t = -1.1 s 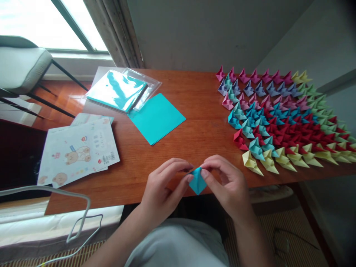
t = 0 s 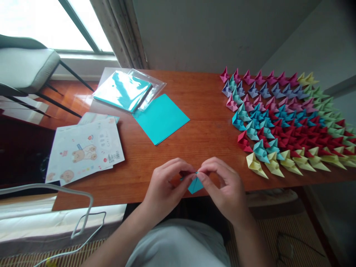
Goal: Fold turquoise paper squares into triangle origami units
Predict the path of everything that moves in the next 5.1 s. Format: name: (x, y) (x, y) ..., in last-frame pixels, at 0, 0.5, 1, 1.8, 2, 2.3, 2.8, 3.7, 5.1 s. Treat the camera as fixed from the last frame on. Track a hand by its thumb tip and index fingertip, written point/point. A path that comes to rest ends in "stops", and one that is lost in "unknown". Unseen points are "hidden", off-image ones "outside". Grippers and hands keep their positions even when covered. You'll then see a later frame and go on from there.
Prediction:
folded turquoise paper: (195, 184) (195, 176) (200, 163) (205, 175) (206, 176) (201, 168) (197, 161) (194, 163) (192, 169)
left hand: (196, 175)/(195, 180) (197, 174)/(194, 177) (201, 172)/(200, 163) (201, 180)/(202, 178) (201, 178)/(199, 181) (196, 172)/(193, 174) (196, 167)/(191, 167) (193, 166)/(192, 173) (197, 168)/(194, 172)
right hand: (199, 174)/(199, 179) (201, 169)/(198, 169) (211, 160)/(207, 159) (201, 163)/(200, 167) (202, 163)/(201, 168) (212, 158)/(207, 152) (204, 161)/(200, 166) (201, 163)/(197, 167) (199, 165)/(196, 168)

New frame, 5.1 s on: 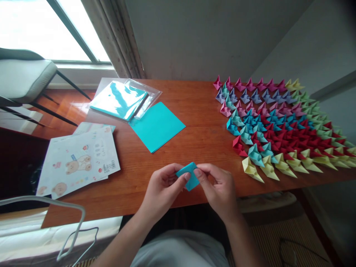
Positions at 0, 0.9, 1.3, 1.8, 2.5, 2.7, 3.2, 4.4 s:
folded turquoise paper: (189, 177) (193, 180) (191, 169) (193, 165) stops
left hand: (193, 176)/(190, 179) (190, 175)/(193, 183) (185, 169)/(189, 167) (185, 167)/(193, 158) (186, 168)/(194, 165) (184, 170)/(194, 166) (188, 169)/(193, 167) (182, 165)/(182, 167)
right hand: (196, 172)/(193, 175) (195, 171)/(194, 171) (198, 165)/(197, 168) (197, 160)/(198, 161) (195, 175)/(192, 166) (195, 173)/(192, 164) (194, 174)/(191, 166) (193, 166)/(190, 167)

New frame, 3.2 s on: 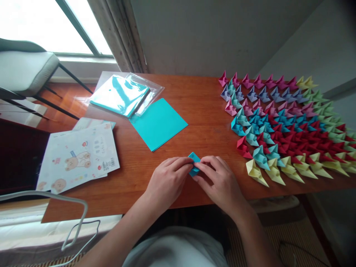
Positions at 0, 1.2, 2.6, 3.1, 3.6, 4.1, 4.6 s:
left hand: (190, 169)/(195, 167) (184, 165)/(183, 166) (188, 165)/(190, 167) (189, 163)/(189, 165) (190, 160)/(190, 158) stops
right hand: (196, 175)/(193, 166) (194, 166)/(191, 167) (203, 168)/(200, 166) (204, 162)/(202, 167) (200, 160)/(203, 167) (198, 158)/(204, 165) (197, 157)/(204, 165)

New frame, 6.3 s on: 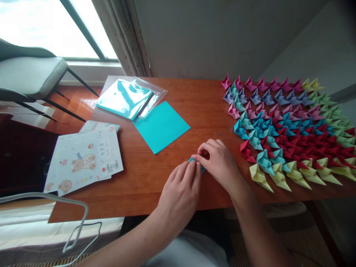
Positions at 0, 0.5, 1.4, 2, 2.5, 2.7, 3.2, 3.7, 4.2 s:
left hand: (195, 181)/(200, 165) (206, 190)/(199, 167) (206, 200)/(203, 176) (206, 199)/(201, 174) (210, 198)/(199, 170) (211, 198)/(198, 170) (222, 218)/(202, 172) (210, 208)/(198, 173) (211, 211)/(205, 174)

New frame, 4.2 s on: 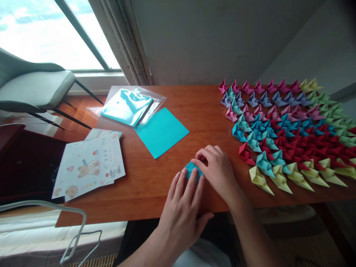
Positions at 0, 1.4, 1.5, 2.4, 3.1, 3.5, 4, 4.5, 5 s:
left hand: (212, 215)/(204, 178) (217, 219)/(212, 179) (217, 218)/(212, 179) (210, 217)/(204, 179) (212, 226)/(214, 180) (210, 223)/(213, 181) (193, 195)/(196, 174) (189, 178)/(192, 164) (195, 173)/(190, 173)
right hand: (193, 159)/(198, 162) (193, 158)/(197, 161) (193, 158)/(197, 161) (193, 159)/(198, 161) (193, 159)/(198, 161) (196, 157)/(197, 162) (199, 172)/(201, 171) (200, 172)/(194, 169) (200, 163)/(197, 170)

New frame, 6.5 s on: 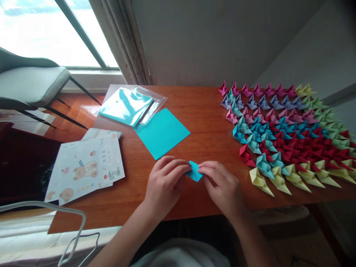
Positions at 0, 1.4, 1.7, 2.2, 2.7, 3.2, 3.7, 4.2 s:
right hand: (204, 173)/(196, 174) (198, 170)/(198, 173) (197, 168)/(199, 172) (196, 168)/(199, 172) (194, 171)/(197, 171) stops

